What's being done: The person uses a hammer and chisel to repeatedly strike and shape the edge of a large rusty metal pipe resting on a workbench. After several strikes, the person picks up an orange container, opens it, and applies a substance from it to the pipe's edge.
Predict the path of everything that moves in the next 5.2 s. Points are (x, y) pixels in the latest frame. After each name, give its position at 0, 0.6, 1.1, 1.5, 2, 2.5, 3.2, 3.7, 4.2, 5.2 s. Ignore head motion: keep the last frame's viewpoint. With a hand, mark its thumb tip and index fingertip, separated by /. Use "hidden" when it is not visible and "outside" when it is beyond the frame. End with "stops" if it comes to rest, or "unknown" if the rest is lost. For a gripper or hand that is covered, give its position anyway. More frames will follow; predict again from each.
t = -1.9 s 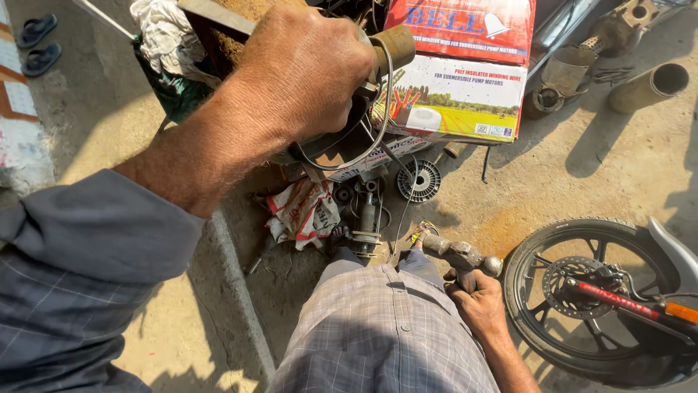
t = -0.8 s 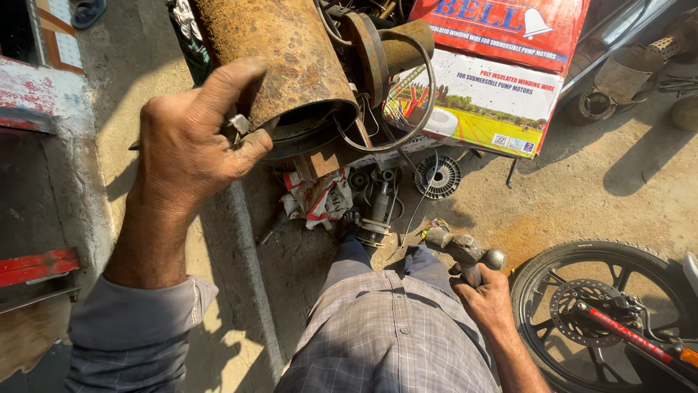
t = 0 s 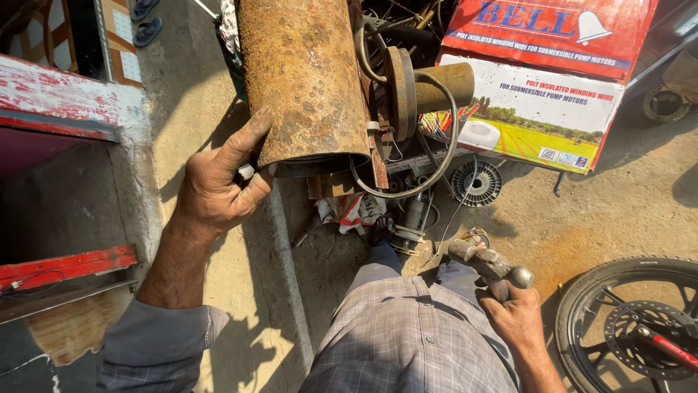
ball-peen hammer with steel handle: (494, 275) (468, 278) (474, 273) (481, 276) (481, 378) (431, 385) (422, 331) (427, 343) (410, 324) (497, 330)
flat steel chisel: (246, 171) (248, 170) (248, 175) (276, 206) hidden hidden (369, 259) (370, 251) (364, 254) (347, 271)
large rusty metal pipe: (302, 71) (303, 84) (305, 94) (307, 87) (305, 59) stops
left hand: (276, 171)/(261, 122) (259, 184)/(252, 94) (284, 167)/(238, 108) (307, 195)/(279, 169) (392, 294)/(400, 287) (388, 271)/(406, 267) (388, 264)/(420, 256) (385, 253)/(413, 235) (372, 247)/(407, 231) (349, 274)/(363, 257)
right hand: (482, 295)/(482, 282) (464, 301)/(464, 288) (463, 291)/(464, 276) (467, 289)/(470, 277) (446, 335)/(460, 323) (411, 333)/(425, 330) (412, 304)/(422, 292) (404, 311)/(422, 300) (397, 297)/(410, 289) (481, 332)/(498, 314)

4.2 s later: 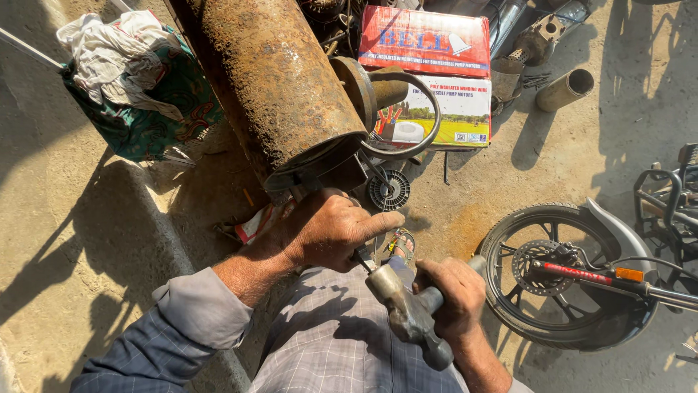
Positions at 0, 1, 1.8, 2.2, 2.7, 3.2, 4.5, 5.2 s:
ball-peen hammer with steel handle: (425, 305) (461, 300) (480, 173) (448, 99) (460, 108) stops
flat steel chisel: (361, 257) (333, 290) (317, 321) (326, 343) (307, 326) (378, 243) (493, 132) (421, 61)
left hand: (363, 249)/(399, 218) (336, 292)/(345, 269) (328, 320)/(317, 302) (337, 341)/(318, 322) (316, 329)/(302, 314) (372, 255)/(375, 208) (371, 336)/(354, 318) (416, 272)/(391, 269)
right hand: (410, 282)/(419, 268) (452, 306)/(458, 285) (468, 174)/(477, 153) (443, 102)/(437, 74) (420, 264)/(423, 259) (383, 243)/(380, 226) (527, 134)/(515, 150) (413, 52)/(411, 45)

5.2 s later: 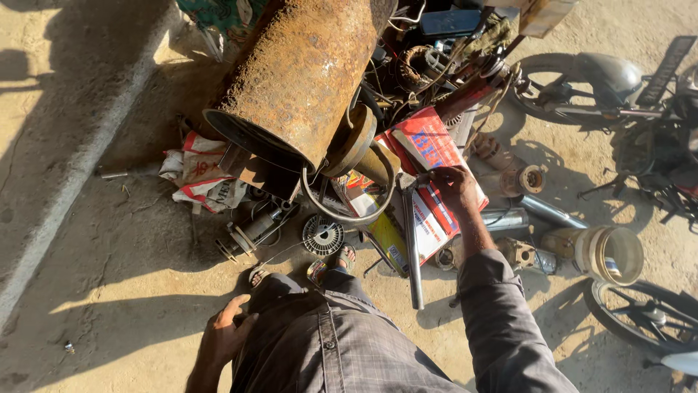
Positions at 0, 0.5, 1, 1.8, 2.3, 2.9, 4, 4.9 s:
flat steel chisel: (423, 177) (412, 151) (408, 146) hidden hidden hidden hidden (417, 135)
left hand: (260, 308)/(249, 286) (262, 292)/(251, 272) (253, 273)/(237, 253) (250, 313)/(236, 296) (186, 353)/(171, 334) (1, 310)/(2, 285) (81, 78)/(96, 61) outside
right hand: (425, 165)/(429, 161) (411, 163)/(415, 148) (429, 138)/(425, 138) (457, 207)/(461, 192) (311, 130)/(321, 105) (302, 75)/(309, 48) (286, 107)/(318, 49) (221, 102)/(325, 126)

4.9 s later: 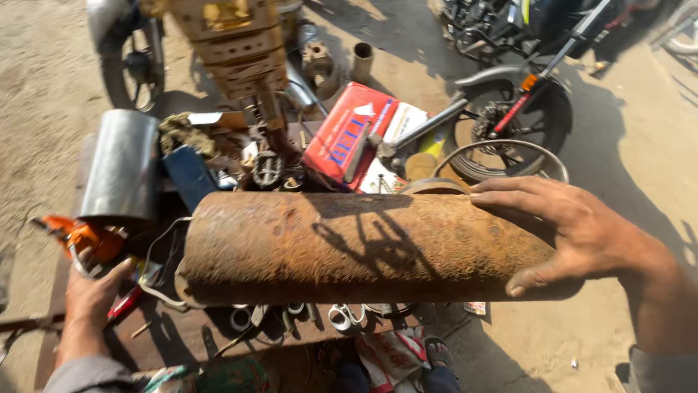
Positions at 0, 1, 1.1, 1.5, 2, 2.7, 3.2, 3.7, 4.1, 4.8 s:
orange oil can body: (96, 240) (179, 308) (229, 333) outside (498, 389) outside outside outside outside outside
orange oil can pump top with spout: (63, 233) (138, 337) (220, 374) outside outside outside outside outside (316, 381) (343, 287)
left hand: (142, 240)/(106, 224) outside/(125, 376) outside outside outside/(431, 368) outside outside/(425, 392) outside outside/(311, 389) outside/(294, 391)
right hand: (514, 292)/(481, 199) (488, 264)/(481, 190) (478, 273)/(499, 216) outside outside outside outside outside (323, 381)/(323, 370) (333, 275)/(342, 267)

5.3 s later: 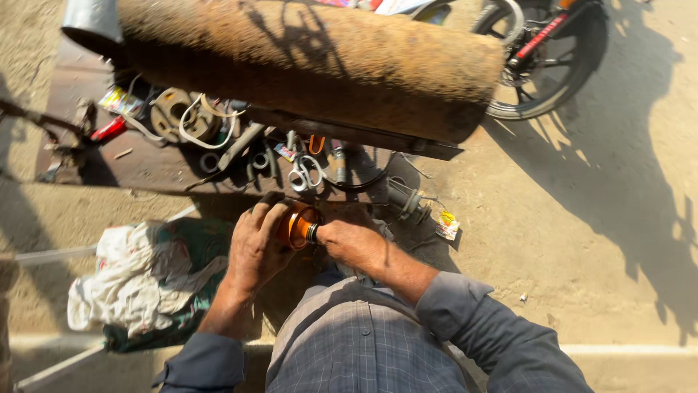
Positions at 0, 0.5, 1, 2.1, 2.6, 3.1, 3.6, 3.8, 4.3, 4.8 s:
orange oil can body: (297, 227) (361, 216) (426, 191) (400, 231) (398, 224) (403, 221) (386, 233) (379, 243) (349, 229) (386, 221)
left hand: (298, 240)/(285, 199) (373, 233)/(356, 189) (451, 208)/(416, 172) (428, 239)/(386, 213) (428, 237)/(383, 210) (435, 234)/(386, 207) (417, 243)/(370, 222) (412, 252)/(366, 236) (378, 235)/(337, 215) (403, 245)/(383, 198)
right hand: (325, 238)/(317, 238) (368, 247)/(375, 244) (465, 195)/(440, 171) (513, 136)/(460, 84) (460, 71)/(437, 59) (466, 174)/(418, 138) (522, 56)/(462, 58) (502, 138)/(442, 103) (460, 99)/(453, 89) (493, 186)/(490, 151)

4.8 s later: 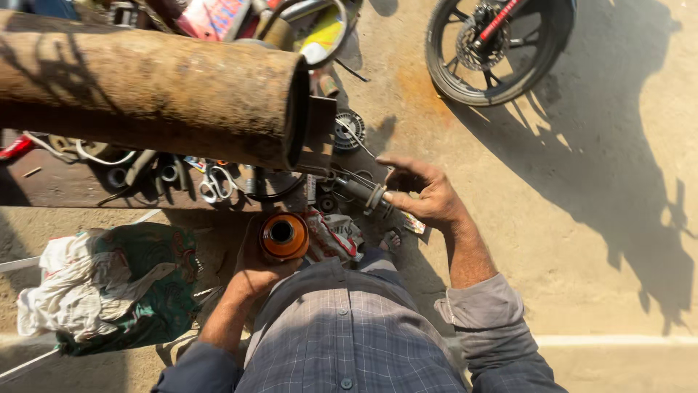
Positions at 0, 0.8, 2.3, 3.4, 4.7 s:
orange oil can body: (284, 236) (456, 170) (356, 92) (408, 134) (428, 74)
left hand: (303, 260)/(281, 211) (449, 195)/(463, 144) (380, 73)/(337, 98) (420, 110)/(394, 146) (430, 50)/(422, 90)
right hand: (388, 198)/(382, 160) (488, 203)/(480, 181) (384, 21)/(345, 50) (287, 52)/(269, 63) outside/(281, 49)

